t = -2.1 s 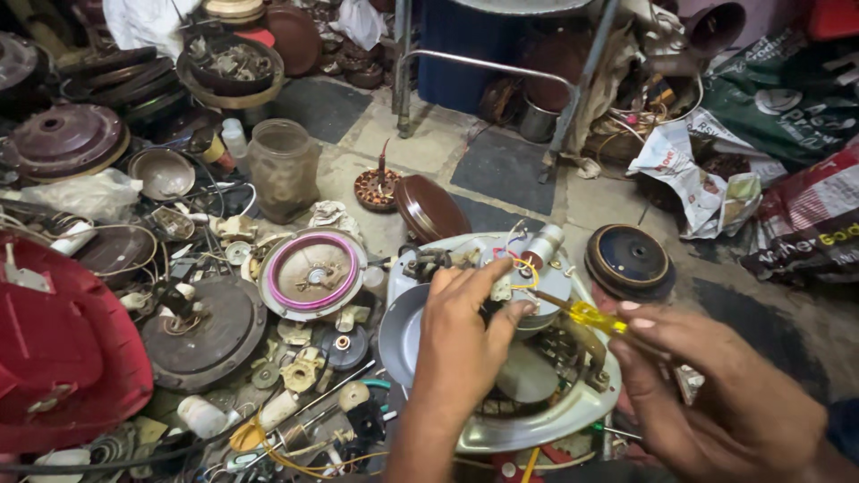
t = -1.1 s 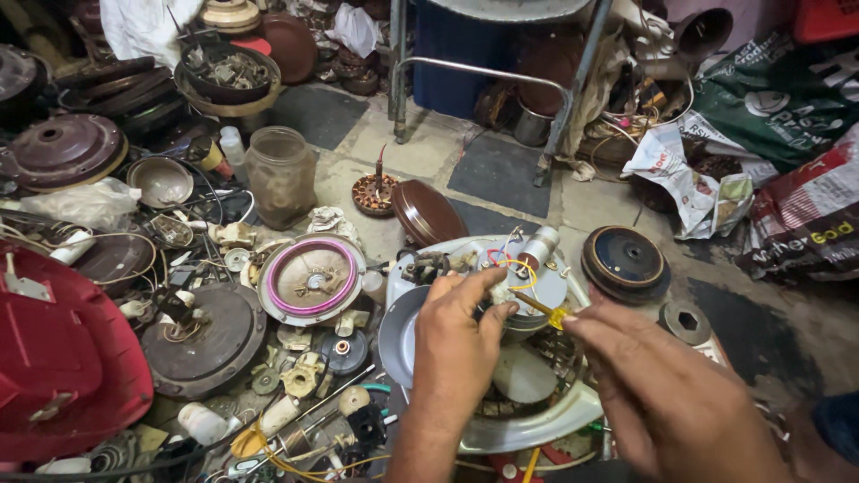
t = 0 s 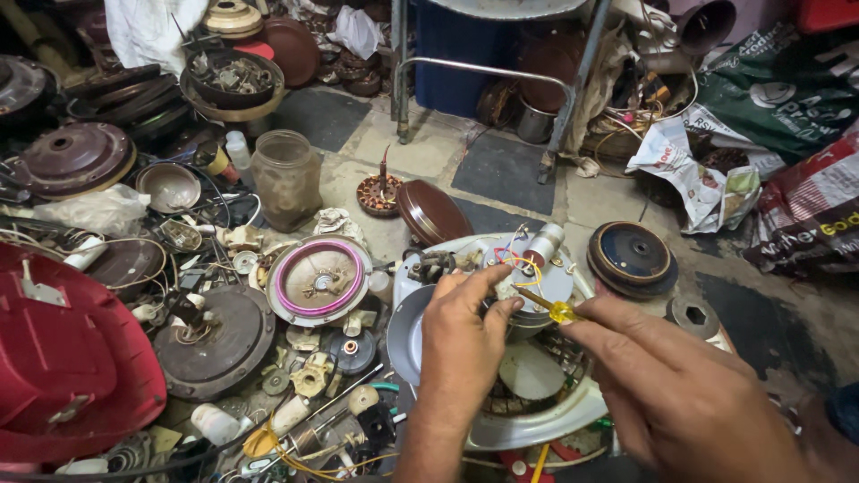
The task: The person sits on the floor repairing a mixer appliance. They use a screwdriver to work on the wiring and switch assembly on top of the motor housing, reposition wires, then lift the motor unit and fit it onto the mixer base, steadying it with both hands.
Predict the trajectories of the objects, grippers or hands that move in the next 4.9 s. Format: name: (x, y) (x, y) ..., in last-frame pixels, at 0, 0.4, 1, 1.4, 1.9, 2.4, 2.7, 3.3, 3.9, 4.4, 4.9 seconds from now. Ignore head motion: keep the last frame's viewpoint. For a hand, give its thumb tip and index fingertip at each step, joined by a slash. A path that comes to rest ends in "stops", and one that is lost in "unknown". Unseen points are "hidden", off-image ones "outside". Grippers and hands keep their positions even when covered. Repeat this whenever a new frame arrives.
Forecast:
yellow-handled screwdriver: (556, 310) (524, 319) (502, 322) (519, 327) (507, 316) (503, 321) (503, 331) (491, 334) (538, 333) (525, 319) (536, 316)
small white wire connector block: (506, 288) (489, 303) (471, 309) (479, 306) (485, 307) (484, 315) (479, 318) (474, 326) (470, 331) (479, 322) hidden
left hand: (516, 300)/(506, 263) (498, 318)/(491, 286) (480, 322)/(472, 291) (485, 320)/(479, 287) (491, 321)/(485, 287) (490, 329)/(484, 295) (485, 333)/(479, 301) (480, 339)/(474, 306) (478, 345)/(474, 312) (475, 335)/(483, 300) (493, 320)/(492, 309)
right hand: (599, 370)/(573, 327) (536, 356)/(540, 321) (508, 329)/(513, 316) (516, 345)/(515, 318) (517, 343)/(522, 324) (521, 355)/(529, 339) (515, 360)/(527, 341) (508, 361)/(508, 345) (531, 352)/(543, 321) (506, 329)/(502, 314) (517, 326)/(514, 315)

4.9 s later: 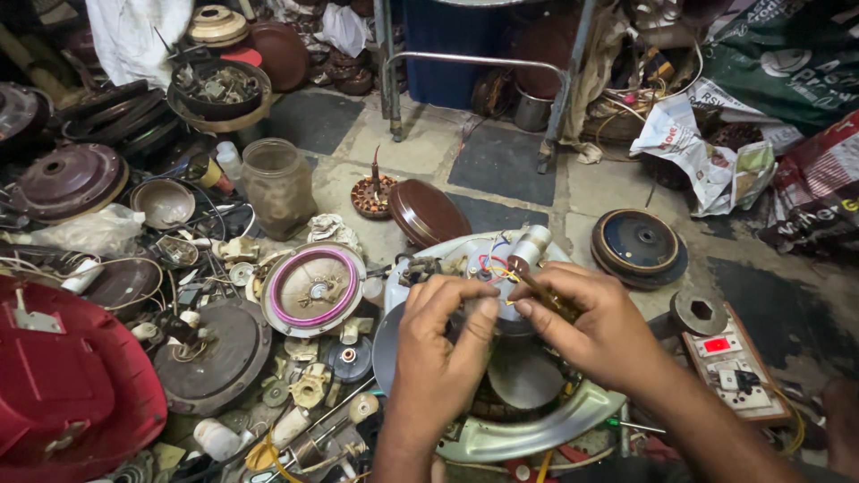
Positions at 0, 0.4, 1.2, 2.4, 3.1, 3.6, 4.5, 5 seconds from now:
yellow-handled screwdriver: (548, 297) (549, 296) (529, 290) (520, 296) (545, 291) (552, 296) (549, 277) (552, 282)
small white wire connector block: hidden hidden (462, 293) (469, 296) (492, 295) (498, 294) (514, 289) (513, 290)
left hand: (494, 303)/(492, 290) (507, 318)/(498, 303) (453, 311)/(451, 282) (462, 309)/(463, 281) (483, 308)/(486, 281) (491, 306)/(492, 279) (507, 301)/(507, 285) (516, 302)/(506, 281)
right hand: (524, 309)/(521, 297) (530, 311)/(526, 296) (505, 303)/(510, 293) (502, 308)/(507, 292) (519, 296)/(518, 285) (524, 305)/(526, 288) (526, 291)/(520, 287) (526, 291)/(531, 288)

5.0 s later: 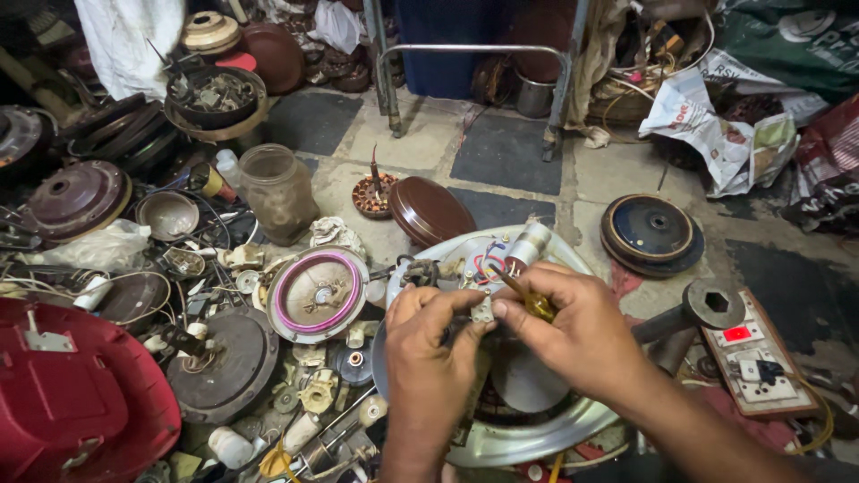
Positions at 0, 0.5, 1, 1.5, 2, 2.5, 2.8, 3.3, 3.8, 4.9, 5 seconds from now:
yellow-handled screwdriver: (529, 298) (541, 296) (572, 289) (512, 358) (506, 394) (463, 389) (465, 385) (474, 379) (480, 368) (478, 362) (478, 362)
white mixer housing with motor: (510, 346) (510, 346) (510, 346) (510, 366) (495, 370) (496, 368) (501, 365) (504, 351) stops
small white wire connector block: (482, 310) (479, 307) (473, 310) (479, 324) (461, 341) (459, 343) hidden hidden hidden hidden hidden
left hand: (487, 324)/(473, 301) (507, 323)/(479, 284) (508, 313)/(479, 290) (495, 332)/(474, 309) (471, 353)/(462, 326) (456, 356)/(453, 321) (459, 359)/(454, 321) (465, 353)/(458, 317) stops
right hand: (500, 309)/(507, 304) (517, 312)/(512, 300) (597, 315)/(579, 273) (548, 402)/(536, 364) (499, 417)/(505, 373) (478, 439)/(477, 389) (483, 433)/(485, 396) (468, 406)/(498, 387) (484, 399)/(514, 385) (486, 394)/(507, 381) (484, 387)/(507, 381)

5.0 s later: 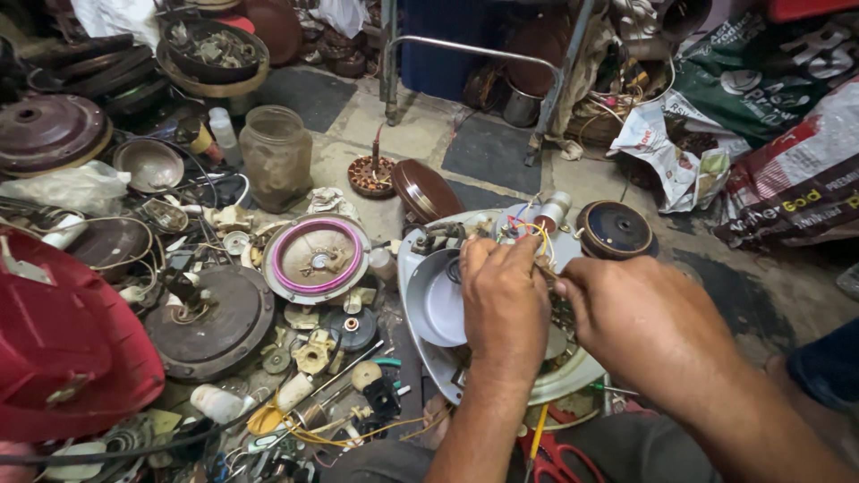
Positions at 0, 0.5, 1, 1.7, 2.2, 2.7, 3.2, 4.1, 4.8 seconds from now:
yellow-handled screwdriver: (550, 274) (572, 288) (554, 274) (570, 289) (558, 276) (578, 247) (574, 232) (580, 177) (607, 263)
left hand: (533, 266)/(535, 234) (532, 270)/(535, 233) (534, 264)/(534, 232) (531, 266)/(531, 231) (532, 264)/(531, 233) (523, 259)/(519, 224) (525, 255)/(522, 224) (537, 248)/(509, 200) (573, 237)/(574, 219)
right hand: (558, 291)/(572, 291) (556, 294)/(566, 270) (561, 296)/(573, 284) (551, 293)/(566, 270) (569, 281)/(569, 276) (552, 259)/(545, 241) (549, 239)/(544, 227) (551, 184)/(543, 184) (576, 236)/(570, 241)

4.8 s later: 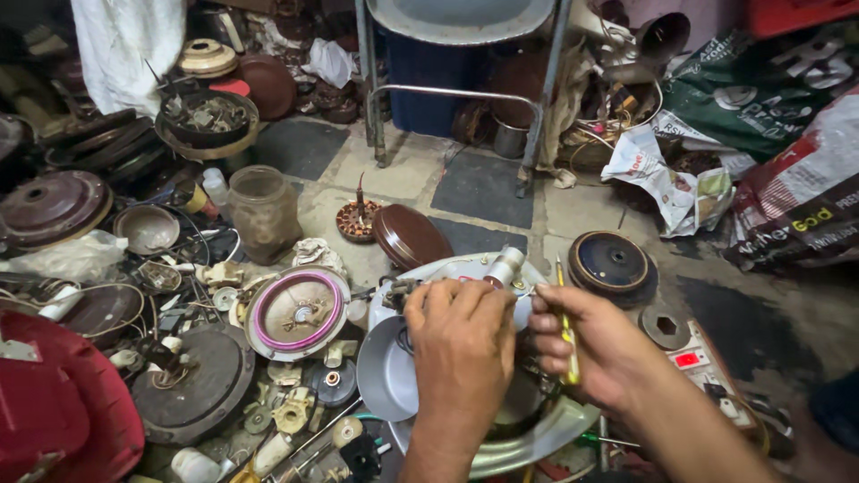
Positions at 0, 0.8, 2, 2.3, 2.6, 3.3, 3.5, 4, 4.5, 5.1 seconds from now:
yellow-handled screwdriver: (566, 329) (587, 290) (556, 297) (544, 280) (517, 277) (498, 296) (493, 302) (545, 269) (548, 296) (502, 324)
small white wire connector block: (457, 317) (457, 317) (457, 317) (456, 322) (455, 316) (450, 303) (444, 302) (435, 307) (449, 312) (450, 308)
left hand: (511, 315)/(509, 296) (500, 317)/(497, 297) (449, 343)/(435, 281) (459, 344)/(457, 306) (462, 334)/(454, 301) (448, 315)/(449, 285) (441, 313)/(447, 286) (431, 311)/(448, 299) (444, 327)/(452, 299) (442, 319)/(451, 293)
right hand: (532, 300)/(528, 305) (540, 316)/(545, 304) (513, 292)/(498, 282) (493, 282)/(491, 267) (487, 271)/(486, 256) (495, 336)/(474, 317) (484, 313)/(479, 296) (533, 292)/(522, 255) (503, 313)/(508, 283) (496, 335)/(476, 312)

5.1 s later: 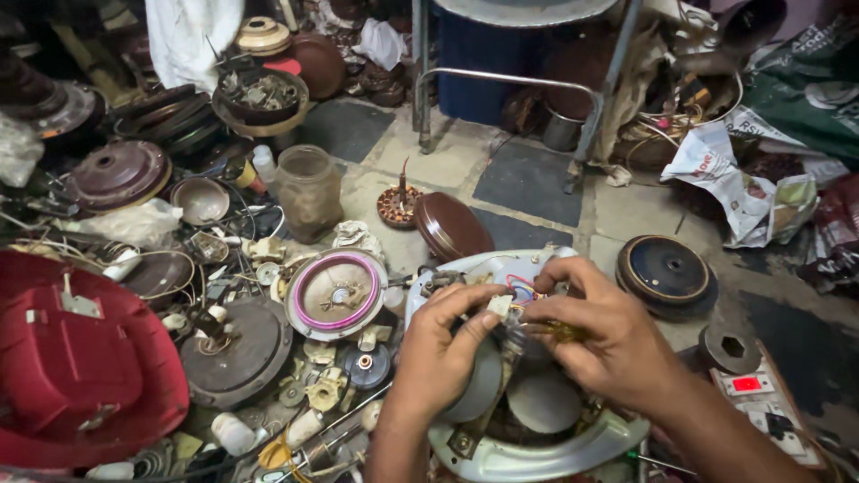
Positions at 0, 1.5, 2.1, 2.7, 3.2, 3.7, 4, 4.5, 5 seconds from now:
yellow-handled screwdriver: (557, 329) (535, 314) (532, 315) (542, 325) (545, 323) (561, 325) (561, 323) (587, 323) (548, 318)
left hand: (492, 317)/(502, 291) (495, 322)/(510, 295) (497, 326)/(511, 301) (500, 324)/(510, 299) (508, 332)/(507, 299) (512, 330)/(513, 294) (519, 331)/(514, 288) (524, 330)/(517, 296) (522, 331)/(519, 296)
right hand: (548, 340)/(529, 313) (546, 335)/(526, 314) (536, 339)/(535, 318) (539, 340)/(541, 316) (535, 334)/(544, 312) (544, 341)/(539, 321) (543, 340)/(540, 317) (597, 351)/(573, 309) (606, 349)/(562, 308)

